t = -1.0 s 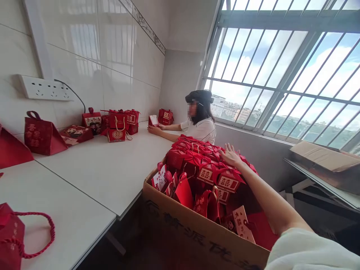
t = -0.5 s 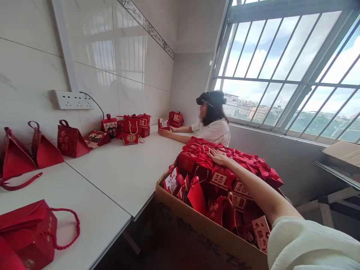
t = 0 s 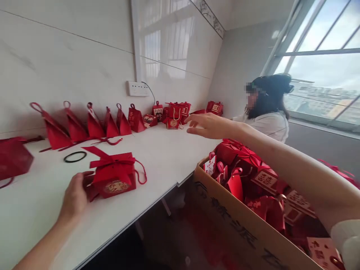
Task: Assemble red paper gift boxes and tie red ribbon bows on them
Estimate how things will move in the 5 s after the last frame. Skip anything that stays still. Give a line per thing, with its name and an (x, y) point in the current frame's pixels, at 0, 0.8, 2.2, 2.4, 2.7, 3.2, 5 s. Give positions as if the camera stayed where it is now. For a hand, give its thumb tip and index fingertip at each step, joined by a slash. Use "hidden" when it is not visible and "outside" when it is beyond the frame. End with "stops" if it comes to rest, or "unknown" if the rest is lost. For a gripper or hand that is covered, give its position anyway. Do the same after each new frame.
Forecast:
red gift box with ribbon bow and cord handle: (114, 176) (126, 179) hidden (107, 177) (111, 180) (108, 184) (115, 178)
left hand: (86, 166)/(99, 171) (102, 170)/(100, 158) unknown
right hand: (188, 130)/(187, 124) (130, 170)/(134, 159) unknown

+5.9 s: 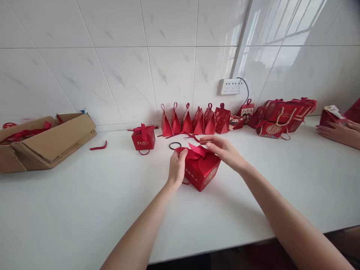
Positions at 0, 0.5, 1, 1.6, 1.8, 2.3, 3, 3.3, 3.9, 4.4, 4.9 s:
red gift box with ribbon bow and cord handle: (201, 167) (202, 174) (198, 171) (196, 167) (196, 167) (201, 167) (198, 171) (203, 174) (201, 176) (213, 180) (211, 180)
left hand: (186, 148)/(187, 156) (192, 148)/(187, 159) (182, 144)/(179, 156) (145, 140)/(138, 140) (173, 143)/(174, 139) (188, 149)/(185, 153) (184, 149)/(180, 156) (188, 151)/(180, 157) (189, 162)/(180, 170) (200, 166)/(190, 171) (192, 168)/(193, 168)
right hand: (202, 145)/(199, 142) (209, 150)/(208, 151) (214, 147)/(216, 153) (265, 127)/(258, 139) (249, 129)/(238, 139) (213, 151)/(215, 153) (214, 153)/(221, 159) (214, 161)/(228, 170) (216, 166)/(224, 177) (212, 152)/(212, 164) (208, 158)/(203, 165)

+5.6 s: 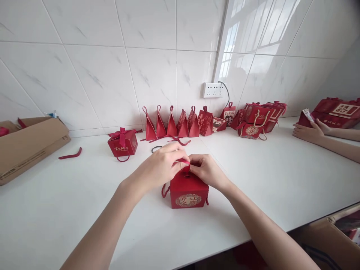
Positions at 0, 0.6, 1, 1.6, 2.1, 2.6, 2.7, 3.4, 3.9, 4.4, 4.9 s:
red gift box with ribbon bow and cord handle: (188, 189) (188, 190) (190, 190) (192, 188) (192, 188) (194, 186) (194, 185) (193, 187) (196, 187) (196, 189) (200, 188)
left hand: (183, 161)/(188, 166) (180, 161)/(182, 163) (182, 165)/(181, 171) (187, 160)/(188, 172) (186, 160)/(187, 171) (181, 162)/(178, 174) (180, 163)/(176, 176) (182, 162)/(175, 172) (188, 166)/(183, 177) (188, 164)/(186, 173) (194, 161)/(191, 163)
right hand: (185, 167)/(184, 171) (182, 161)/(193, 159) (187, 163)/(193, 160) (192, 160)/(191, 159) (189, 168)/(189, 170) (204, 163)/(205, 168) (206, 163)/(208, 168) (202, 172)/(210, 176) (207, 173)/(218, 185) (213, 175)/(218, 183) (227, 168)/(220, 177)

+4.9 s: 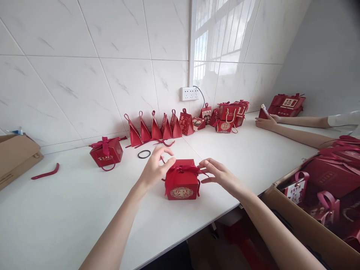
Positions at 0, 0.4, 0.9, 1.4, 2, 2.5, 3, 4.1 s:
red gift box with ribbon bow and cord handle: (182, 181) (181, 182) (182, 180) (182, 182) (182, 180) (186, 184) (185, 184) outside
left hand: (175, 159)/(173, 161) (189, 169)/(186, 170) (185, 162)/(182, 166) (182, 160)/(180, 164) (169, 165)/(165, 176) (172, 168)/(164, 180) (169, 161)/(167, 165) outside/(296, 225)
right hand: (201, 160)/(199, 169) (197, 168)/(199, 170) (188, 195)/(187, 198) (186, 158)/(199, 170) (192, 160)/(203, 173) (200, 165)/(208, 178) (206, 172)/(203, 164) outside

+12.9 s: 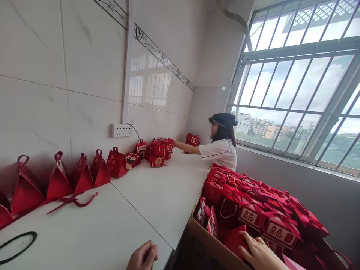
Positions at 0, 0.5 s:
right hand: (245, 251)/(242, 252) (215, 212)/(214, 202)

